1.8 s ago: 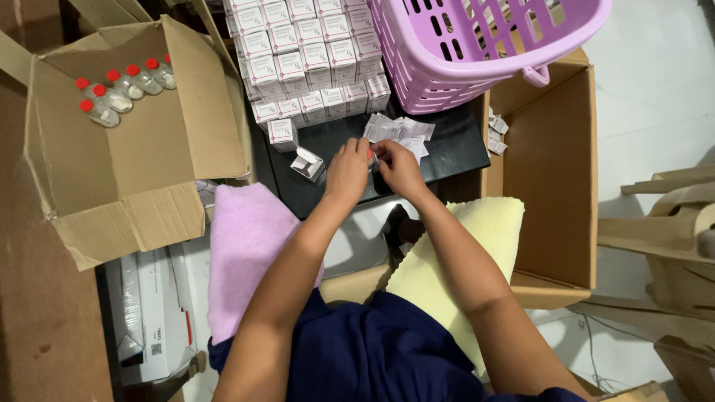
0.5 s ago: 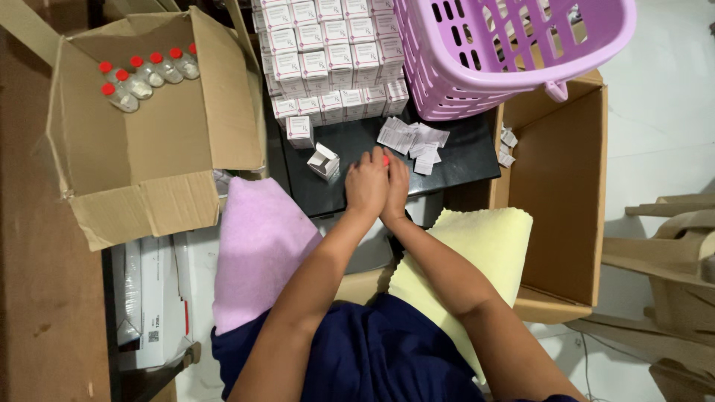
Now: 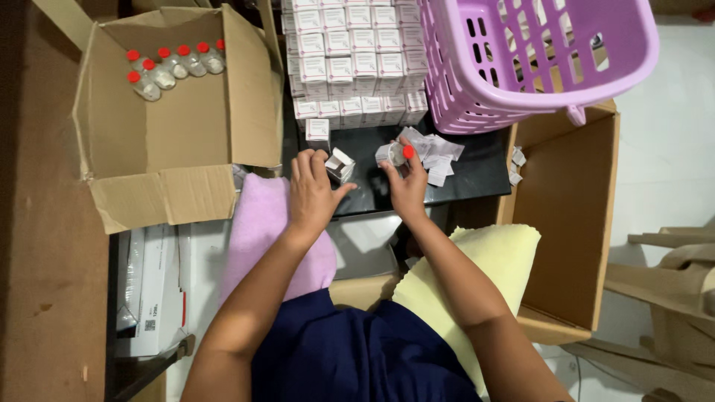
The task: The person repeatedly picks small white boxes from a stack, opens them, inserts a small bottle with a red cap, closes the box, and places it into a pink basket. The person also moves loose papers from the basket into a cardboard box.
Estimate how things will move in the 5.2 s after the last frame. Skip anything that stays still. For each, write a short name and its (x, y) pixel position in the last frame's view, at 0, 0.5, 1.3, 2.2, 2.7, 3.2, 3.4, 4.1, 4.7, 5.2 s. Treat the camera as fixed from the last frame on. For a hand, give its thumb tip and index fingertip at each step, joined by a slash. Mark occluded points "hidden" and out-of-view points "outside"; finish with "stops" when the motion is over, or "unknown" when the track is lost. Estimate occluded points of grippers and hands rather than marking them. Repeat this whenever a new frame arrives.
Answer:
small glass bottle with red cap: (398, 154) (392, 148) (377, 171) (378, 178) (373, 175) (372, 175) (374, 174) hidden hidden hidden
small white medicine carton: (340, 168) (359, 163) (366, 172) (365, 176) (365, 174) (364, 174) (366, 174) (369, 168) (376, 180) (375, 180)
folded paper leaflet: (385, 155) (375, 146) (366, 171) (366, 178) (366, 177) hidden hidden hidden hidden hidden
left hand: (351, 186)/(324, 155) (354, 179)/(353, 163) (358, 190)/(371, 185) (356, 188)/(360, 171) (359, 189)/(361, 170) (367, 190)/(362, 172) (367, 190)/(362, 172) (369, 189)/(364, 171) (376, 180)/(370, 159) (375, 182)/(366, 157)
right hand: (382, 163)/(399, 137) (374, 158)/(388, 133) (370, 184)/(368, 158) (371, 194)/(369, 166) (366, 188)/(368, 162) (371, 184)/(371, 168) (371, 182)/(372, 166) (375, 177)/(371, 168) (401, 155)/(404, 144) (370, 177)/(379, 168)

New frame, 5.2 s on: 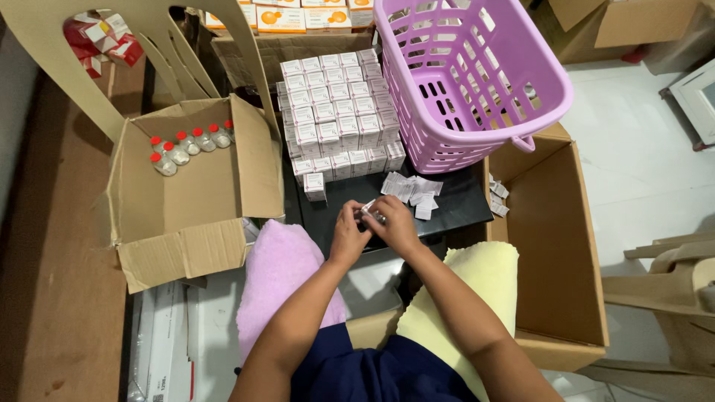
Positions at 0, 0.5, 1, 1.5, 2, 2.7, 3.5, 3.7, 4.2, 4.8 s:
small white medicine carton: (369, 213) (372, 210) (351, 188) (342, 181) (338, 172) stops
small glass bottle with red cap: (163, 164) (163, 164) (163, 164) (163, 164) (163, 164) (216, 152) (264, 142) (366, 187) (359, 196) (353, 204)
folded paper leaflet: hidden hidden hidden hidden hidden (369, 198) (356, 204) stops
left hand: (372, 223)/(360, 203) (371, 225)/(362, 205) (332, 196)/(309, 184) (334, 197)/(314, 187) (326, 201)/(300, 191) (187, 131)/(179, 118) (252, 145)/(251, 134) (357, 184)/(358, 181) (391, 196)/(393, 178) (489, 189)/(491, 179)
right hand: (366, 218)/(372, 209) (370, 220)/(373, 211) (360, 196)/(352, 179) (350, 192)/(347, 182) (397, 196)/(401, 181) (376, 206)/(379, 192) (376, 196)/(379, 185) (388, 200)/(391, 188) (401, 197)/(404, 190) (479, 188)/(480, 192)

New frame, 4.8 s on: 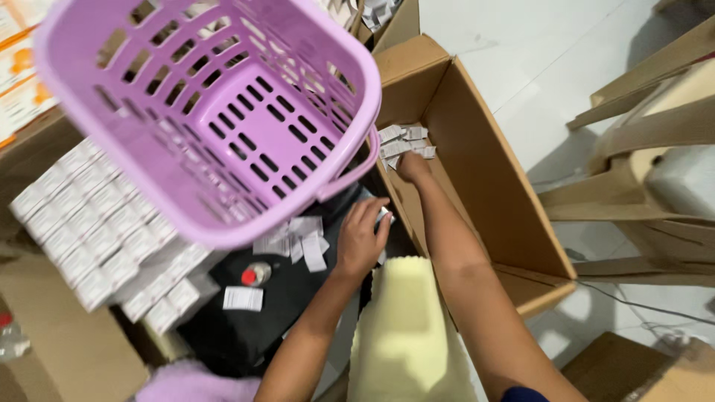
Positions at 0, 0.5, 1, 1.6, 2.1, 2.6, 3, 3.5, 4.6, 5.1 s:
small white medicine carton: hidden hidden hidden hidden hidden (427, 208) (421, 211) (207, 338) (171, 314) (152, 344)
large open brown cardboard box: (469, 184) (474, 176) (503, 229) (498, 246) stops
left hand: (389, 213)/(386, 199) (389, 207)/(384, 191) (386, 199)/(384, 186) (387, 201)/(383, 186) (384, 194)/(380, 182) (383, 202)/(378, 190) (377, 243)/(366, 217) (248, 336)/(163, 315) (142, 323)/(137, 292) (124, 342)/(148, 299)
right hand: (398, 159)/(402, 159) (367, 156)/(380, 147) (401, 221)/(411, 205) (392, 194)/(415, 176) (398, 203)/(402, 198) (389, 199)/(403, 192) (440, 223)/(437, 207) (193, 325)/(164, 293) (203, 315)/(191, 302) (175, 366)/(160, 348)

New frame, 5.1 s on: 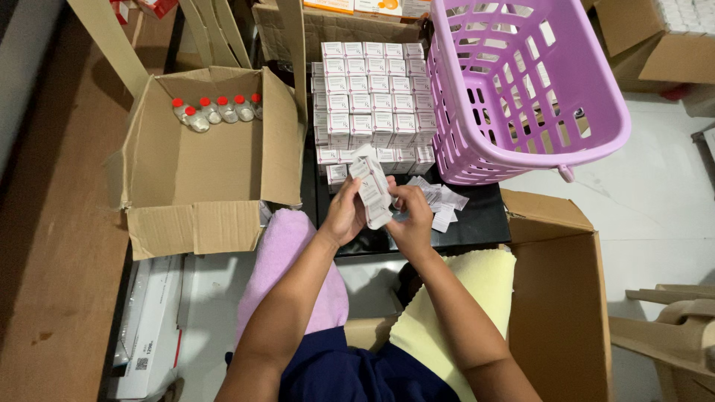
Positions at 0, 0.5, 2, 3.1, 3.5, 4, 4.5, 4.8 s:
folded paper leaflet: hidden hidden hidden (384, 211) (422, 193) (427, 189) (416, 194) (400, 204)
small white medicine carton: (372, 189) (382, 194) (390, 221) (372, 196) stops
left hand: (356, 177)/(376, 168) (377, 198)/(354, 163) (392, 222)/(383, 195) (379, 219)/(362, 190) (377, 220)/(355, 183) (414, 235)/(401, 206) (412, 228)/(393, 197) (408, 224)/(396, 200)
right hand: (380, 207)/(391, 190) (409, 193)/(406, 179) (395, 222)/(404, 210) (387, 225)/(392, 213) (427, 198)/(431, 197) (433, 202)/(430, 194) (421, 201)/(418, 193) (419, 205)/(410, 198)

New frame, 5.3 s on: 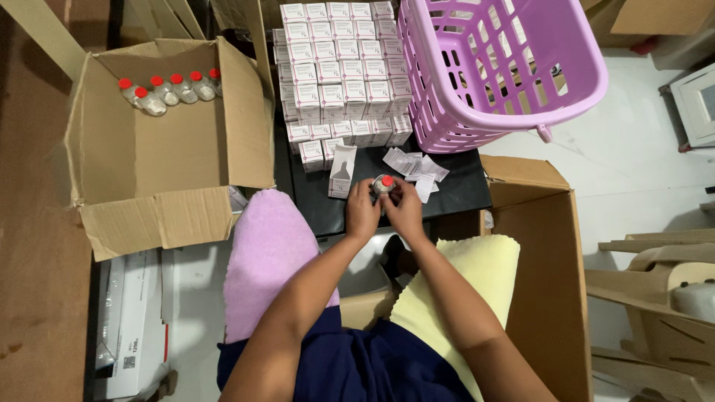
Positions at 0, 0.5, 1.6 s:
small glass bottle with red cap: (383, 185) (388, 182) (392, 169)
folded paper leaflet: (383, 192) (383, 182) (373, 171)
small white medicine carton: (342, 174) (342, 174) (356, 171)
left hand: (383, 195)/(373, 182) (379, 210)/(375, 184) (360, 188)/(345, 176)
right hand: (382, 196)/(392, 179) (378, 190)/(398, 169) (380, 178)/(388, 159)

